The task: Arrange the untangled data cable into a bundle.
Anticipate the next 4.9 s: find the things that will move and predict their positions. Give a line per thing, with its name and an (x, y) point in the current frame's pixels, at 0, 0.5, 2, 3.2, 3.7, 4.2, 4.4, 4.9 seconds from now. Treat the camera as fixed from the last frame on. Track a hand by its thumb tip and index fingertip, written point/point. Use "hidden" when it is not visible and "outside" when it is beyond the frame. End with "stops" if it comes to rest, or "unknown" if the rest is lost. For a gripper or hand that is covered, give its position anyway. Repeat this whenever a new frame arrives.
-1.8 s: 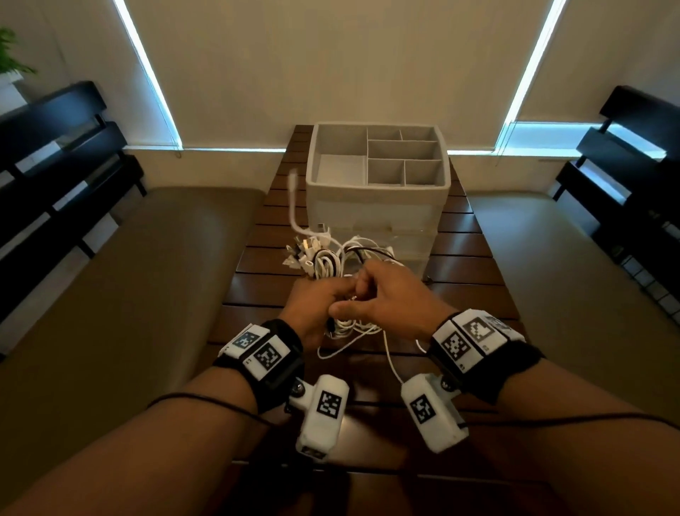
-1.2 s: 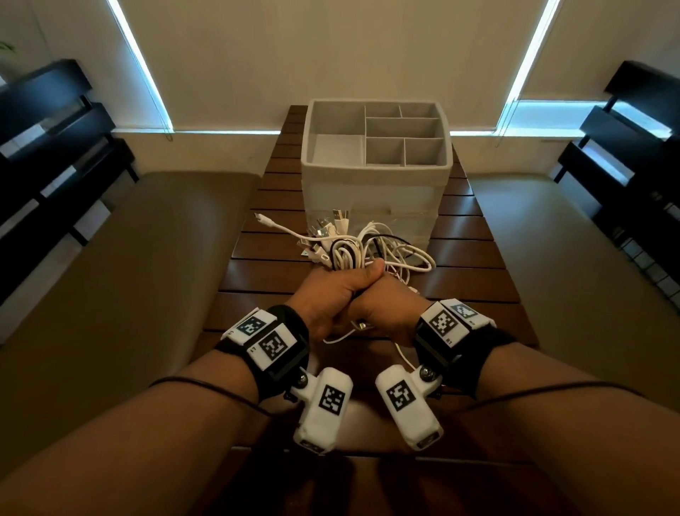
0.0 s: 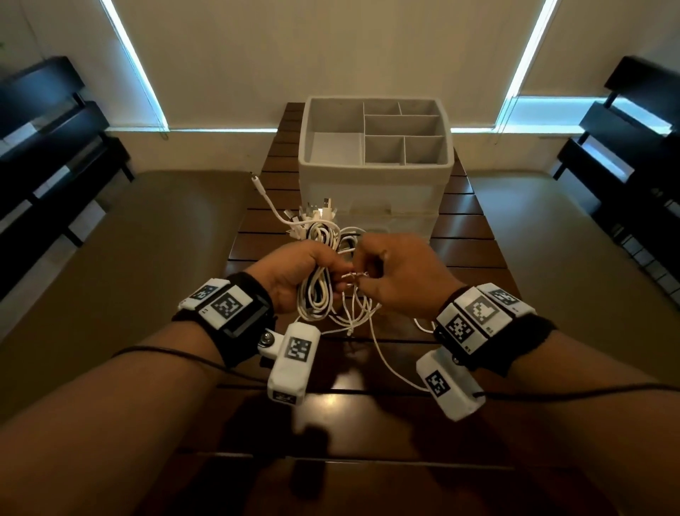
bundle of white and black data cables: (321, 271) (317, 275) (312, 258) (313, 241) (322, 241) (298, 218) (286, 202) (305, 245)
left hand: (352, 274)/(355, 274) (341, 290)/(335, 288) (339, 279)/(344, 272) (333, 252)/(308, 259) (345, 255)/(348, 261) (315, 233)/(298, 237) (303, 221)/(287, 221) (322, 266)/(310, 267)
right hand: (350, 280)/(355, 271) (336, 278)/(329, 231) (345, 269)/(341, 251) (385, 218)/(354, 239) (368, 236)/(334, 254) (385, 273)/(386, 277) (411, 270)/(409, 285) (402, 204)/(389, 198)

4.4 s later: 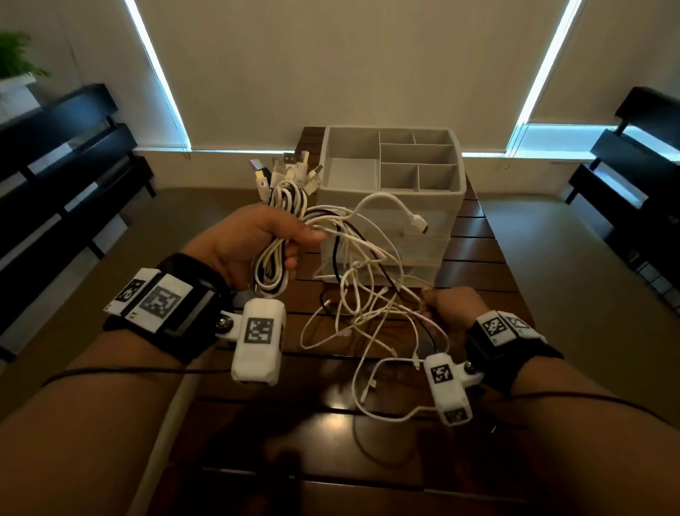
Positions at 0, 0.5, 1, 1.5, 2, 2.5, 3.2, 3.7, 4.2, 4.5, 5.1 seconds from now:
bundle of white and black data cables: (306, 226) (323, 267) (329, 266) (333, 268) (337, 273) (347, 279) (325, 259) (313, 250) (303, 249) (303, 248) (333, 249)
left hand: (324, 245)/(309, 245) (339, 287)/(328, 288) (358, 289)/(347, 282) (366, 278)/(350, 290) (368, 278)/(356, 296) (369, 267)/(374, 276) (349, 261)/(331, 280) (332, 243)/(313, 268) (321, 245)/(302, 267) (323, 246)/(305, 269) (366, 257)/(349, 260)
right hand: (423, 292)/(421, 307) (417, 230)/(404, 223) (349, 285)/(353, 277) (366, 258)/(371, 271) (364, 247)/(360, 250) (357, 298)/(352, 243) (379, 303)/(381, 287) (432, 262)/(420, 266) (478, 286)/(469, 280) (470, 299)/(462, 304) (349, 275)/(364, 216)

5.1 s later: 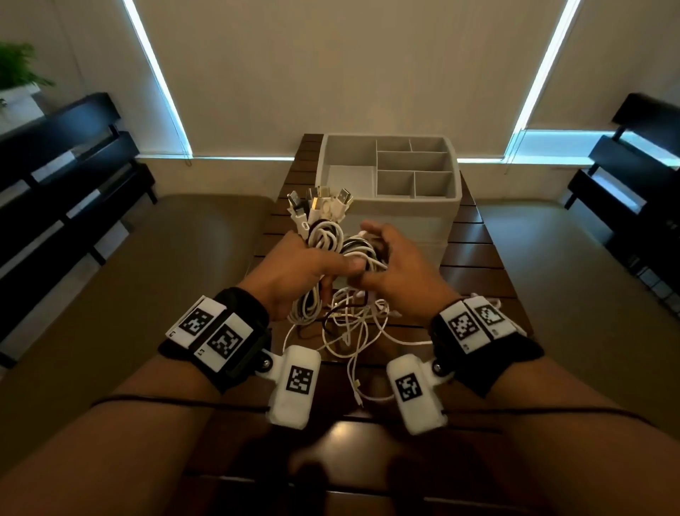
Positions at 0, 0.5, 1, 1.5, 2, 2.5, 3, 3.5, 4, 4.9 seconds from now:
bundle of white and black data cables: (329, 255) (315, 265) (309, 243) (296, 227) (282, 222) (304, 236) (292, 238) (315, 242) (310, 247) (347, 264)
left hand: (361, 263)/(345, 267) (340, 258)/(329, 277) (332, 238)/(317, 261) (315, 218)/(297, 240) (303, 211)/(290, 231) (330, 233)/(317, 246) (319, 236)/(306, 246) (342, 243)/(337, 249) (339, 244)/(325, 256) (366, 242)/(368, 256)
right hand: (345, 282)/(360, 223) (373, 239)/(355, 279) (375, 290)/(369, 308) (430, 289)/(428, 293) (465, 301)/(458, 306) (428, 322)/(438, 292) (395, 294)/(392, 301) (340, 266)/(356, 207) (361, 245)/(356, 259) (376, 236)/(354, 253)

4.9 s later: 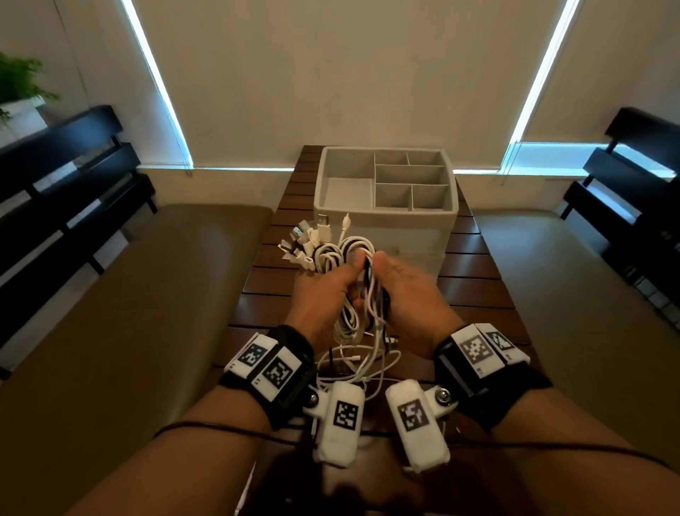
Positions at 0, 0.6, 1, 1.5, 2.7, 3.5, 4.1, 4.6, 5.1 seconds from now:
bundle of white and black data cables: (345, 277) (348, 286) (354, 278) (348, 273) (360, 295) (360, 277) (369, 280) (369, 281) (350, 270)
left hand: (364, 255)/(366, 269) (386, 298)/(388, 286) (380, 303)/(381, 289) (374, 290)/(376, 283) (389, 315)/(389, 303) (394, 282)/(393, 273) (405, 289)/(400, 293) (405, 282)/(396, 299) (396, 270)/(385, 272)
right hand: (374, 249)/(352, 266) (370, 265)/(360, 282) (369, 255)/(358, 281) (351, 303)/(367, 258) (370, 272)/(374, 265) (351, 335)/(339, 295) (369, 350)/(355, 334) (367, 344)/(357, 326) (357, 310)/(357, 280)

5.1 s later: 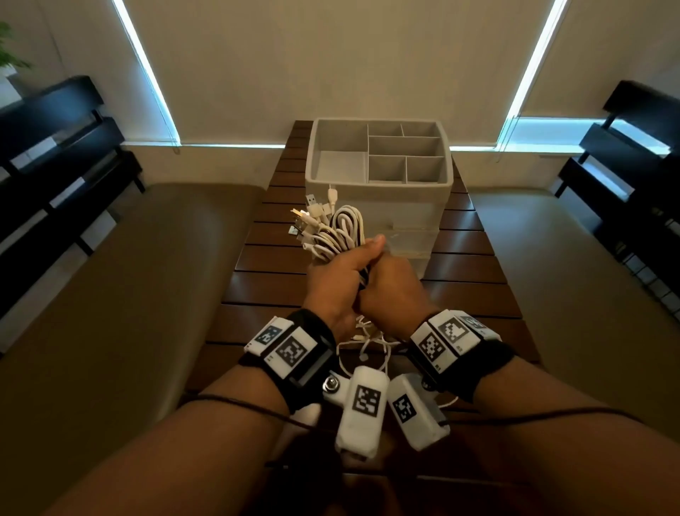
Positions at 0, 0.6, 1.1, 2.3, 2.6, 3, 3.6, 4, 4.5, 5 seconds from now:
bundle of white and black data cables: (342, 243) (342, 244) (348, 240) (331, 261) (348, 274) (364, 287) (363, 286) (341, 277) (356, 288) (363, 299)
left hand: (389, 241)/(378, 245) (391, 255)/(389, 243) (388, 260)/(387, 246) (359, 267)/(345, 277) (374, 291)/(375, 282) (394, 308)/(394, 290) (389, 308)/(389, 282) (366, 289)/(375, 281) (374, 297)/(384, 283) (389, 329)/(395, 306)
right hand: (349, 283)/(350, 253) (358, 284)/(356, 259) (353, 289)/(345, 256) (386, 306)/(389, 306) (396, 281)/(400, 287) (389, 272)/(402, 278) (396, 266)/(403, 273) (395, 275)/(401, 280) (386, 268)/(394, 276) (374, 261)/(385, 278)

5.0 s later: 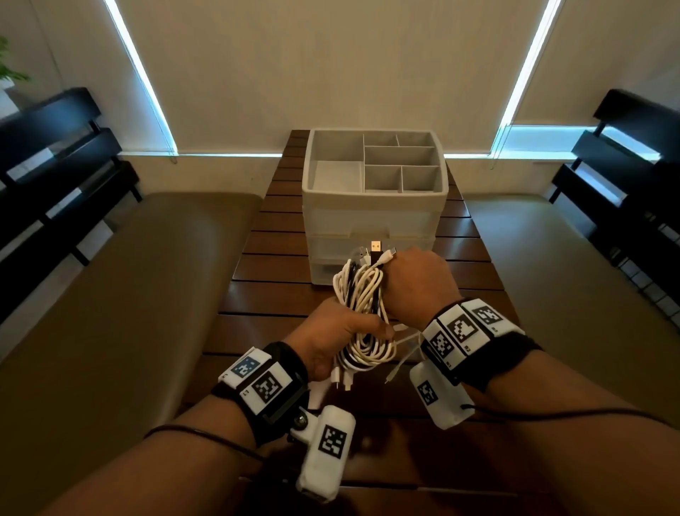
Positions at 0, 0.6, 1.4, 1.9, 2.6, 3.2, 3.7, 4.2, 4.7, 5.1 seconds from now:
bundle of white and black data cables: (361, 309) (341, 302) (358, 280) (362, 282) (352, 284) (354, 272) (335, 290) (324, 294) (303, 281) (303, 276)
left hand: (387, 339)/(392, 316) (362, 322)/(358, 304) (391, 294)/(387, 285) (386, 286)/(394, 292) (381, 284)/(388, 288) (386, 280)/(381, 275) (357, 301)/(362, 291) (345, 315)/(340, 317) (326, 295)/(313, 298) (321, 285)/(308, 289)
right hand: (371, 271)/(383, 287) (365, 295)/(373, 260) unknown

